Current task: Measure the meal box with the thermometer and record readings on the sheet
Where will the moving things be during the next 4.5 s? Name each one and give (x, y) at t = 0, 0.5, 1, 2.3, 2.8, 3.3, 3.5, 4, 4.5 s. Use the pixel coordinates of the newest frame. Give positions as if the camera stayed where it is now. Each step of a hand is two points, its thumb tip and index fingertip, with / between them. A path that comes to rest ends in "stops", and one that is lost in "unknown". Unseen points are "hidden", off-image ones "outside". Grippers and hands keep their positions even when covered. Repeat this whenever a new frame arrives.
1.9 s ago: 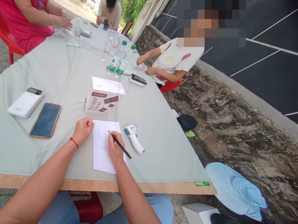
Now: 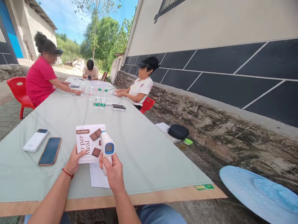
white Super Meal box: (91, 144) (94, 144) (96, 141) (95, 142) (92, 125) (94, 126) stops
white and blue infrared thermometer: (108, 151) (102, 147) (103, 146) (114, 153) (137, 158) (135, 156) (123, 150) (126, 155) (126, 155)
black pen: (105, 158) (105, 158) (105, 158) (105, 158) (105, 158) (105, 158) (105, 158) (108, 157) (117, 156)
left hand: (87, 150)/(87, 143) (89, 151)/(86, 144) (89, 150)/(86, 142) (88, 149)/(84, 141) (87, 132)/(82, 127) unknown
right hand: (103, 157)/(101, 158) (100, 151)/(99, 158) (98, 150)/(97, 155) (105, 159)/(106, 161) (125, 166)/(123, 169) (125, 165)/(123, 164) (121, 157)/(122, 150) (110, 152)/(112, 152) (114, 152)/(113, 147)

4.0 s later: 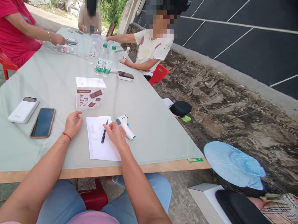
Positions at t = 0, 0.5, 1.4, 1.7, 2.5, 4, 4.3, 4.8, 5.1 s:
black pen: (105, 131) (111, 132) (111, 133) (108, 135) (109, 135) (110, 135) (110, 135) (103, 135) (101, 133)
left hand: (81, 119)/(82, 115) (91, 125)/(92, 121) (94, 136)/(94, 125) (94, 135)/(94, 125) (93, 135)/(94, 124) (93, 135)/(93, 124) (93, 135)/(94, 124) (89, 127)/(86, 121) unknown
right hand: (108, 126)/(110, 126) (114, 127)/(113, 122) (101, 135)/(102, 135) (100, 136)/(101, 137) (101, 136)/(101, 138) (102, 136)/(102, 138) (102, 136)/(102, 138) (111, 131)/(103, 125) (121, 130)/(126, 125)

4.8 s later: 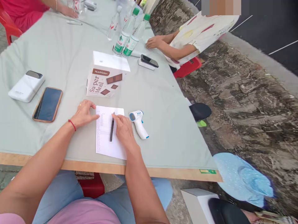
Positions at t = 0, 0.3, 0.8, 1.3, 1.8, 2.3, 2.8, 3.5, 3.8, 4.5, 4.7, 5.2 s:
white Super Meal box: (107, 75) (106, 78) (103, 84) (105, 98) (101, 98) (102, 97) (102, 98) (109, 67) (102, 63) (104, 69) stops
white and blue infrared thermometer: (139, 124) (135, 118) (143, 121) (113, 109) (112, 106) (111, 105) (112, 105) (163, 128) (161, 128) (133, 124) stops
black pen: (112, 127) (109, 124) (109, 124) (109, 124) (109, 124) (109, 124) (109, 124) (109, 124) (109, 124) (111, 126) (116, 124) (123, 132)
right hand: (121, 123)/(113, 116) (132, 124)/(138, 118) (132, 125)/(126, 125) (106, 112)/(103, 119) (107, 109)/(104, 116) (105, 107)/(101, 117) (107, 107)/(102, 117) (152, 131)/(143, 137) (151, 132)/(142, 133) (112, 122)/(114, 118) (117, 122)/(114, 115) (118, 122)/(115, 118)

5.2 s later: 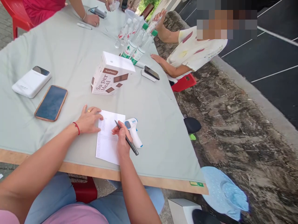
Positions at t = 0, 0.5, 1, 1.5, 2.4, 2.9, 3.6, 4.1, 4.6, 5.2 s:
white Super Meal box: (112, 74) (112, 74) (112, 74) (112, 74) (112, 74) (112, 74) (112, 74) (112, 74) (109, 84) (104, 101)
white and blue infrared thermometer: (134, 131) (134, 131) (134, 131) (134, 131) (134, 131) (134, 131) (134, 131) (130, 125) (129, 126) (123, 110)
black pen: (127, 138) (125, 137) (121, 136) (122, 136) (123, 137) (123, 136) (123, 140) (117, 131) stops
left hand: (98, 129)/(102, 122) (99, 129)/(102, 121) (98, 129)/(102, 121) (98, 129)/(102, 121) (98, 129)/(102, 121) (98, 129)/(101, 121) (98, 129)/(101, 121) (96, 97)/(87, 80) unknown
right hand: (121, 128)/(118, 124) (108, 132)/(108, 132) (107, 132)/(106, 133) (107, 132)/(107, 133) (108, 132)/(108, 133) (108, 132)/(108, 133) (117, 128)/(114, 125) (130, 131)/(138, 126) (128, 132)/(130, 126) (118, 115)/(114, 122)

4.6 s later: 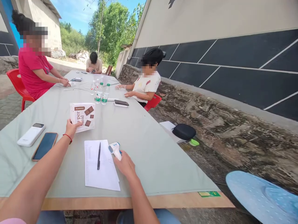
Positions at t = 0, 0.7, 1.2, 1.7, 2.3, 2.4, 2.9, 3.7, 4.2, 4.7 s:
white Super Meal box: (86, 125) (83, 136) (84, 137) (84, 137) (85, 138) (86, 134) (89, 120) (92, 118) stops
white and blue infrared thermometer: (116, 152) (93, 139) (91, 139) (92, 140) (92, 142) (92, 137) (122, 152) (117, 149) (123, 155) (123, 155)
black pen: (99, 156) (99, 156) (99, 156) (99, 156) (99, 156) (99, 156) (99, 156) (99, 156) (101, 150) (103, 161)
right hand: (116, 157)/(119, 152) (92, 144)/(93, 150) (89, 141)/(89, 147) (88, 142)/(88, 146) (89, 141)/(89, 145) (89, 141)/(89, 145) (116, 158)/(115, 162) (116, 154)/(118, 149) (104, 151)/(105, 145) (101, 159)/(102, 157)

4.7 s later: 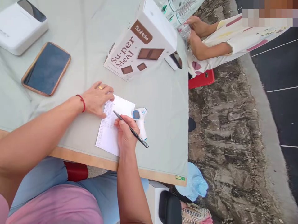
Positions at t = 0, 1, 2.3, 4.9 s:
white Super Meal box: (140, 44) (140, 44) (140, 44) (119, 33)
white and blue infrared thermometer: (141, 122) (141, 122) (141, 122) (136, 112)
black pen: (131, 129) (131, 128) (131, 127) (107, 107)
left hand: (104, 116)/(112, 102) (104, 116)/(111, 102) (103, 116)/(111, 102) (118, 44)/(103, 35)
right hand: (120, 120)/(120, 117) (112, 120)/(112, 123) (113, 121)/(113, 124) (133, 117)/(133, 114)

